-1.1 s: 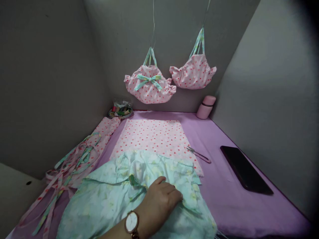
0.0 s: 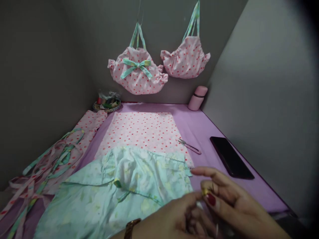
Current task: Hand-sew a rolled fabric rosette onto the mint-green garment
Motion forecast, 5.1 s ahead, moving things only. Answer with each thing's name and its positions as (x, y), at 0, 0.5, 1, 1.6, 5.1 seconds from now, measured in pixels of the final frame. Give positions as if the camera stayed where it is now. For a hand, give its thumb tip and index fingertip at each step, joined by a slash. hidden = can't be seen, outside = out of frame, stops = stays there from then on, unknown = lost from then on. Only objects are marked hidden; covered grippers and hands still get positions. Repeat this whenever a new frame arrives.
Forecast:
white sewing thread: (200, 206) (154, 165) (148, 158) (140, 146) (193, 166)
left hand: outside/(213, 200) (48, 173)/(42, 186) (92, 168)/(97, 173) (74, 150)/(77, 153) unknown
right hand: (209, 189)/(195, 174) (241, 135)/(242, 135) (187, 133)/(185, 134) (199, 116)/(194, 118) (160, 181)/(167, 189)

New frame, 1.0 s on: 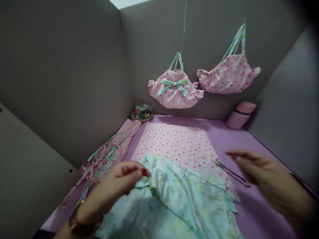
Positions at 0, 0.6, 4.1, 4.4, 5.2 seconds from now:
white sewing thread: (189, 173) (183, 159) (247, 197) stops
left hand: (144, 169)/(144, 174) (125, 151)/(125, 153) unknown
right hand: (233, 155)/(228, 155) (252, 138)/(243, 139) (201, 202)/(206, 214) (201, 206)/(208, 220) unknown

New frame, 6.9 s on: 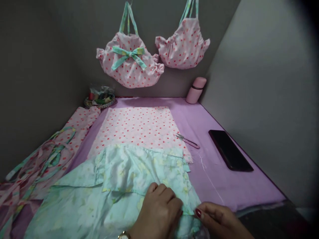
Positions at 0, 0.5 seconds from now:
left hand: (181, 208)/(182, 209) (179, 202)/(182, 208)

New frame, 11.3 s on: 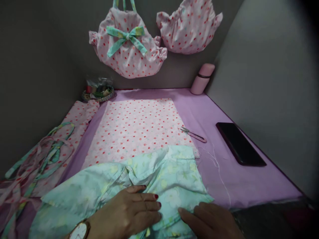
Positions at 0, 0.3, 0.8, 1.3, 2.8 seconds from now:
left hand: (154, 222)/(167, 220) (152, 221)/(166, 219) (154, 222)/(165, 219) (153, 222)/(164, 218) (146, 226)/(163, 220)
right hand: (189, 229)/(180, 212) (193, 225)/(183, 211) (196, 229)/(182, 210) (192, 233)/(181, 210) (180, 238)/(174, 221)

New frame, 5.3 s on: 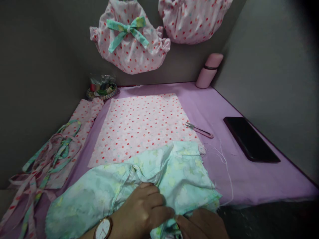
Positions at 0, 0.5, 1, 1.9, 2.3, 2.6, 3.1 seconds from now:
left hand: (172, 219)/(174, 214) (173, 218)/(175, 216) (181, 211)/(181, 213) (182, 214)/(180, 217) stops

